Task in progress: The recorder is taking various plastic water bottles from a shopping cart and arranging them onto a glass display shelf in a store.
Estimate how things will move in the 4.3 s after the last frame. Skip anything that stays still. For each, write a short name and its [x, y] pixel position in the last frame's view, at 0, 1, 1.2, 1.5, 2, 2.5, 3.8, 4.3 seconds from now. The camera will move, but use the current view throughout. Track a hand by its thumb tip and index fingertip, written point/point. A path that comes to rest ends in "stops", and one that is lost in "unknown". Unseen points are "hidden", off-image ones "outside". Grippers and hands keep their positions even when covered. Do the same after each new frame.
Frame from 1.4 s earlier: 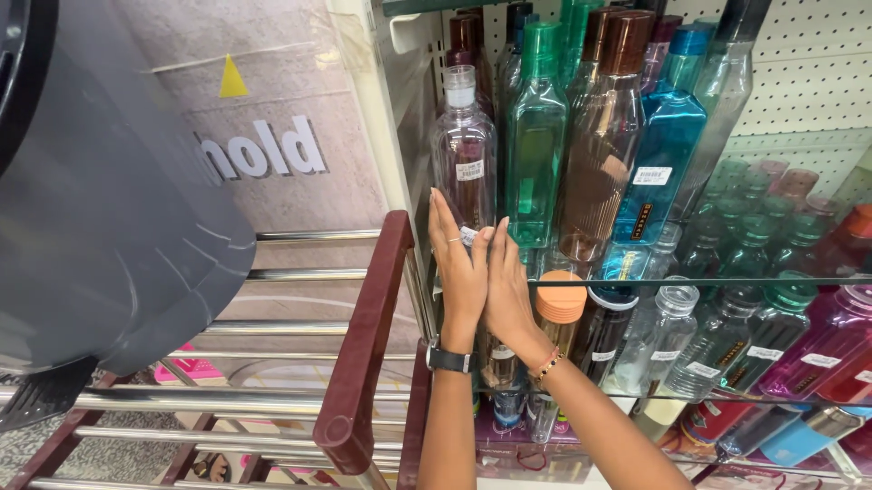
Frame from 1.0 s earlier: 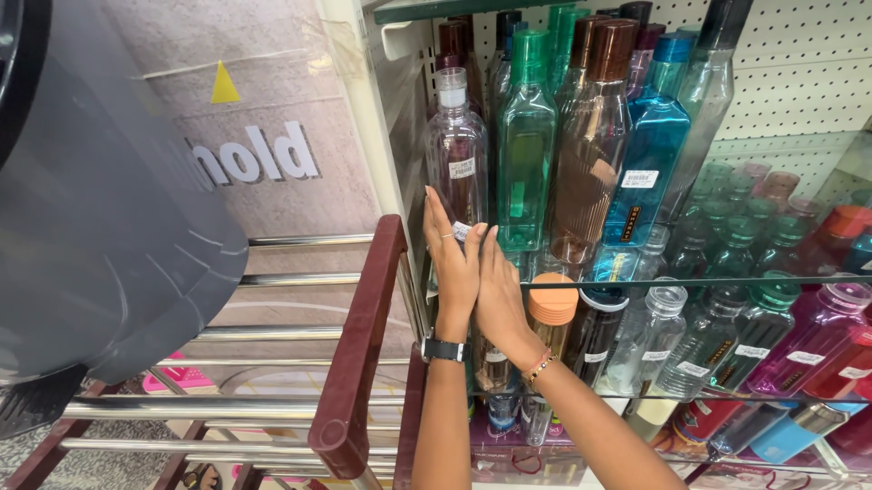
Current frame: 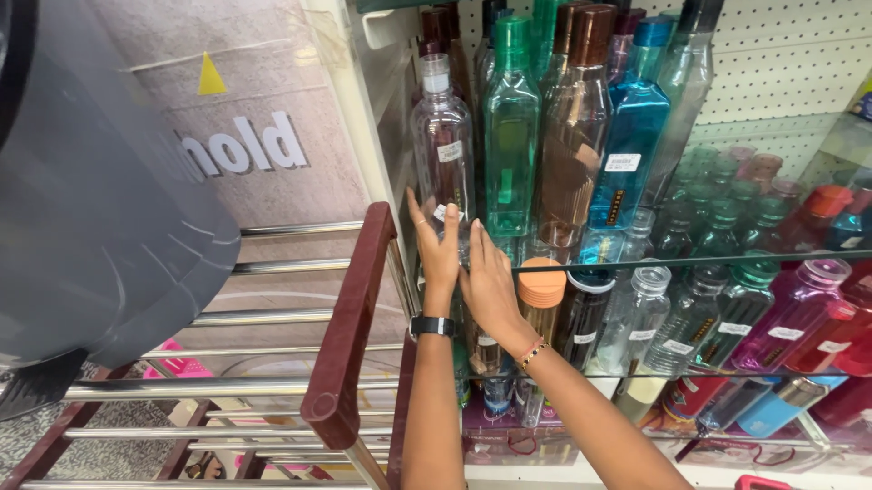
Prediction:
clear ribbed bottle with clear cap: outside outside outside outside outside outside [711, 118] [694, 104]
left hand: [453, 207]/[407, 188] outside outside outside outside outside [670, 240]/[661, 194] [672, 238]/[661, 193]
right hand: [462, 267]/[480, 222] outside outside outside outside outside [676, 225]/[727, 169] [666, 203]/[710, 151]

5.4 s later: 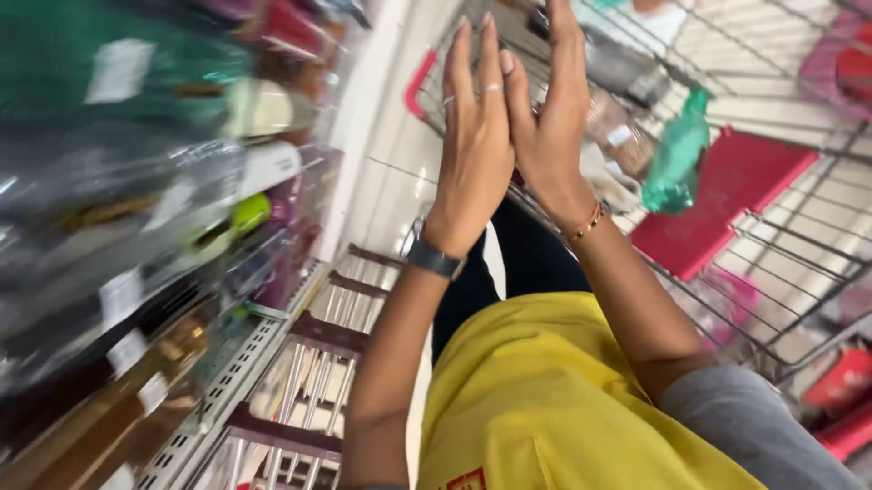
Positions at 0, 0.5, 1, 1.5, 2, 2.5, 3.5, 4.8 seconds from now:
gray ribbed bottle with black cap: [616, 65] [627, 92] [607, 92] [573, 93] [307, 278] hidden hidden hidden
left hand: [510, 92]/[483, 23] [554, 93]/[539, 60] [539, 101]/[523, 68] [566, 159]/[494, 73] outside unknown
right hand: [507, 62]/[550, 3] [564, 62]/[580, 37] unknown

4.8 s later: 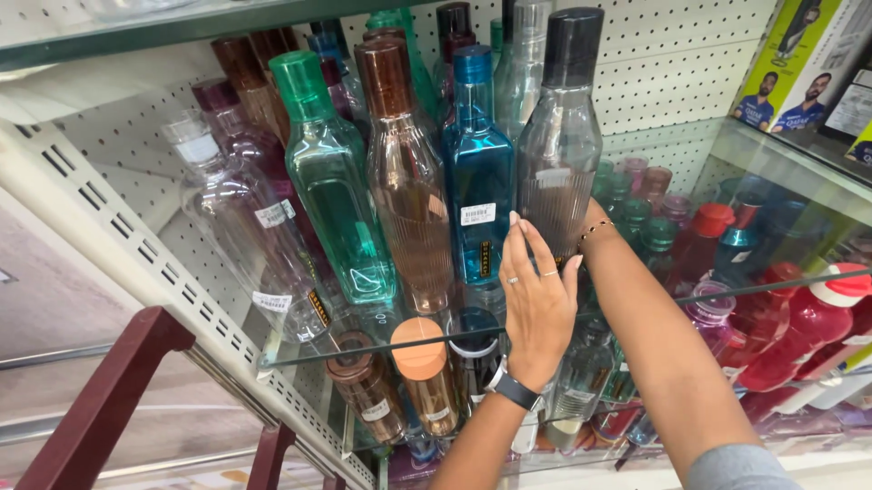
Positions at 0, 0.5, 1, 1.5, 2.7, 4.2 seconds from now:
left hand: [578, 256]/[525, 221] [578, 254]/[524, 219] [571, 259]/[533, 221] [565, 269]/[556, 216] [551, 265]/[533, 216] [431, 286]/[400, 242]
right hand: [558, 139]/[535, 143] [549, 139]/[527, 141] [551, 157]/[530, 156] [542, 164]/[529, 164] [590, 150]/[566, 160] [510, 232]/[571, 171]

